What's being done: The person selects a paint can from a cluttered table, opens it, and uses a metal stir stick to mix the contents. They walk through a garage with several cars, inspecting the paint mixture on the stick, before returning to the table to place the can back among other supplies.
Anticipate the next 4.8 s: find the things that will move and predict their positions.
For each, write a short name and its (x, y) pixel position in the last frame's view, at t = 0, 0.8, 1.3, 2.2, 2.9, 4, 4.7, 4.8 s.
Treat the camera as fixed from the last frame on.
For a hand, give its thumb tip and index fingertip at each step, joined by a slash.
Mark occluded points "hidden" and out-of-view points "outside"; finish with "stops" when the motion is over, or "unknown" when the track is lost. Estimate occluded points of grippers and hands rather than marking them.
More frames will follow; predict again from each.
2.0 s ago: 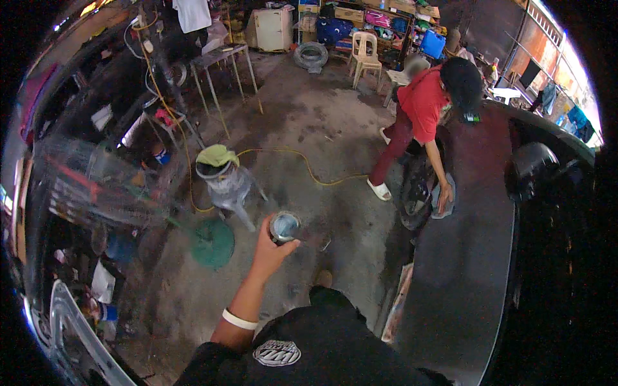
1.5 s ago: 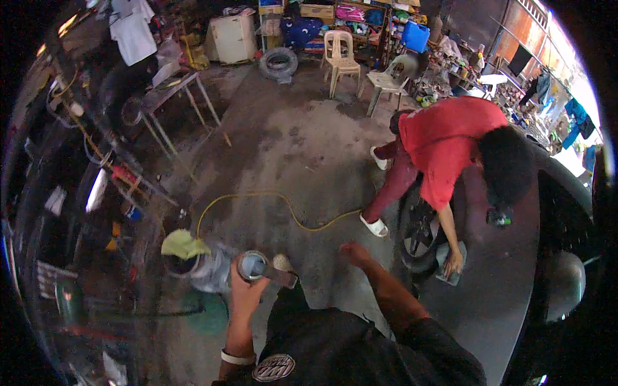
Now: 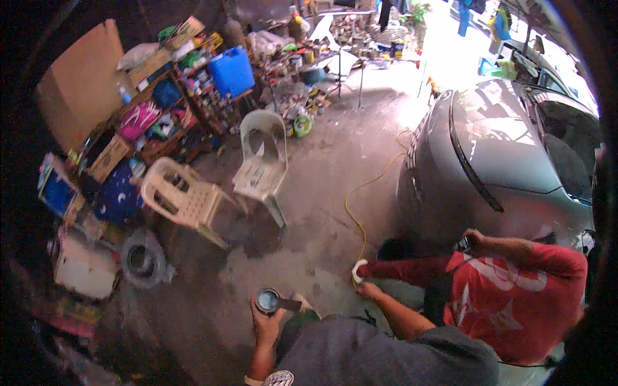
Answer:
small open paint can with stir stick: (267, 301) (298, 112) (314, 76) (326, 45) (312, 55) stops
left hand: (282, 310)/(256, 294) (299, 132)/(289, 124) (314, 90)/(306, 85) (329, 53)/(322, 54) (316, 63)/(308, 63) (328, 60)/(328, 70) stops
right hand: (355, 293)/(359, 291) (357, 213)/(358, 216) (359, 138)/(363, 143) (387, 93)/(387, 95) (369, 77)/(370, 80) (354, 69)/(356, 71) stops

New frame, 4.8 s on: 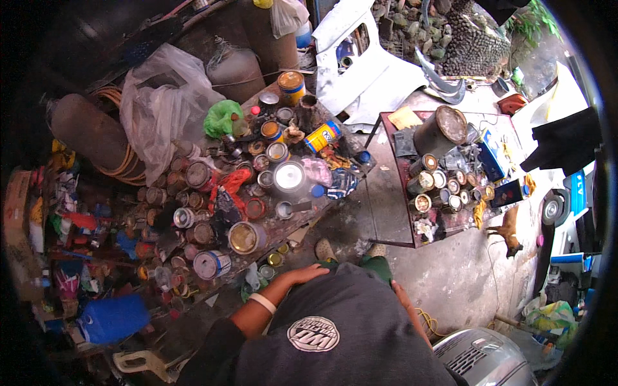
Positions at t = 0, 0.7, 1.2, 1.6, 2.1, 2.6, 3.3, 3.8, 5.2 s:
metal spray gun with cup: hidden (468, 135) (468, 135) (468, 135) (470, 138) (482, 132) (522, 190) (450, 260) (411, 320)
round spray gun cup lid: hidden hidden hidden hidden (463, 130) (475, 122) (516, 175) (417, 236) (396, 301)
left hand: (329, 269)/(320, 265) (316, 267)/(315, 261) (321, 264)/(324, 262) (334, 257)/(334, 258) (372, 284)/(366, 282) (383, 285)/(376, 281) (470, 244)/(455, 224) (430, 257)/(428, 257) (392, 326)/(384, 317)
right hand: (392, 281)/(389, 285) (389, 277)/(386, 283) (399, 284)/(398, 290) (460, 207)/(460, 206) (463, 163)/(467, 160) (476, 154)/(480, 151) (494, 204)/(497, 200) (446, 289)/(448, 273) (507, 169)/(507, 168)

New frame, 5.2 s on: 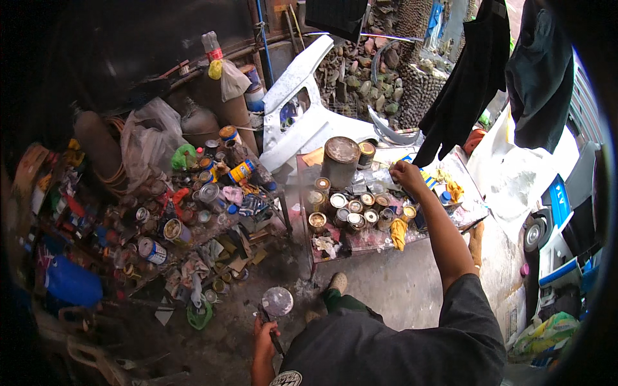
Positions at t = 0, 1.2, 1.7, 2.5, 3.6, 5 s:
metal spray gun with cup: (274, 307) (300, 253) (318, 225) (338, 200) (310, 245) (340, 271)
round spray gun cup lid: (278, 300) (302, 255) (319, 228) (343, 193) (380, 232) (347, 154)
left hand: (272, 323)/(268, 315) (292, 281)/(279, 275) (305, 254)/(292, 248) (320, 241)/(318, 235) (297, 272)/(293, 265) (321, 290)/(311, 279)
right hand: (391, 171)/(395, 172) (402, 178)/(401, 177) (403, 178)/(399, 173) (335, 226)/(327, 207) (385, 228)/(377, 232) (405, 280)/(408, 276)

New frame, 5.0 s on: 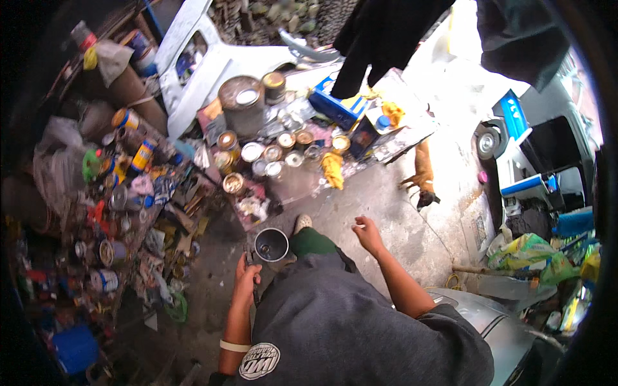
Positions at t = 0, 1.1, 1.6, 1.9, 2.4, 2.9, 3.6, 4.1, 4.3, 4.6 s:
metal spray gun with cup: (267, 250) (354, 194) (356, 201) (358, 186) (365, 151) (360, 158) (347, 175) (334, 187) stops
dark rectangular tin with white top: (372, 132) (372, 132) (373, 130) (373, 131) (375, 137) (372, 145) (361, 154) (355, 160) stops
left hand: (259, 268)/(247, 253) (354, 213)/(328, 213) (358, 219)/(333, 216) (363, 202)/(335, 205) (375, 163)/(333, 164) (370, 170)/(330, 169) (360, 185)/(318, 186) (342, 200)/(305, 204) stops
right hand: (352, 226)/(356, 219) (388, 121)/(379, 121) (400, 131)/(381, 112) (401, 134)/(380, 114) (405, 143)/(384, 123) (400, 149)/(381, 130) (388, 161)/(366, 143) (372, 168)/(356, 153) (367, 172)/(353, 154) (369, 166)/(351, 154)

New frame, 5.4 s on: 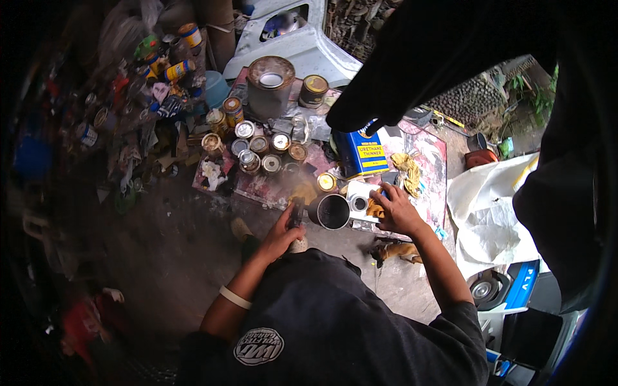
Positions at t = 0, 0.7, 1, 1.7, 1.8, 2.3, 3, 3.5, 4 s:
metal spray gun with cup: (323, 211) (309, 220) (306, 225) (271, 237) (254, 237) (152, 220) (107, 173) (113, 110) (121, 100)
left hand: (302, 229)/(294, 204) (290, 235)/(281, 207) (288, 242)/(277, 214) (269, 260)/(239, 231) (253, 259)/(226, 236) (151, 247)/(146, 236) (104, 189)/(110, 196) (107, 121)/(116, 127) (115, 109)/(119, 117)
right hand: (382, 224)/(373, 192) (390, 203)/(395, 187) (386, 201)/(393, 186) (295, 254)/(284, 247) (279, 256)/(269, 248) (164, 270)/(155, 239) (165, 212)/(169, 194) (160, 160)/(169, 150) (130, 180)/(145, 169)

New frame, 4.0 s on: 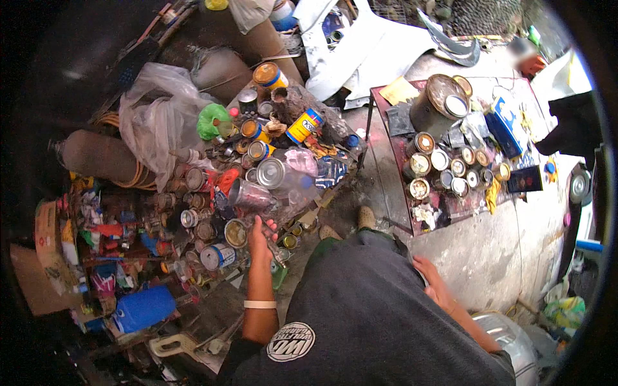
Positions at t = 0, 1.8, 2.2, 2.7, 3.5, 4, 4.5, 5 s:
metal spray gun with cup: (251, 200) (247, 196) (248, 193) (248, 193) (247, 192) (247, 192) (248, 193) (277, 202)
left hand: (255, 216)/(264, 218) (249, 213)/(258, 218) (251, 212)/(259, 220) (251, 212)/(258, 220) (250, 212)/(257, 222) (251, 212)/(257, 222) (254, 214)/(259, 222) (275, 225)/(266, 218)
right hand: (414, 286)/(413, 263) (394, 299)/(391, 266) unknown

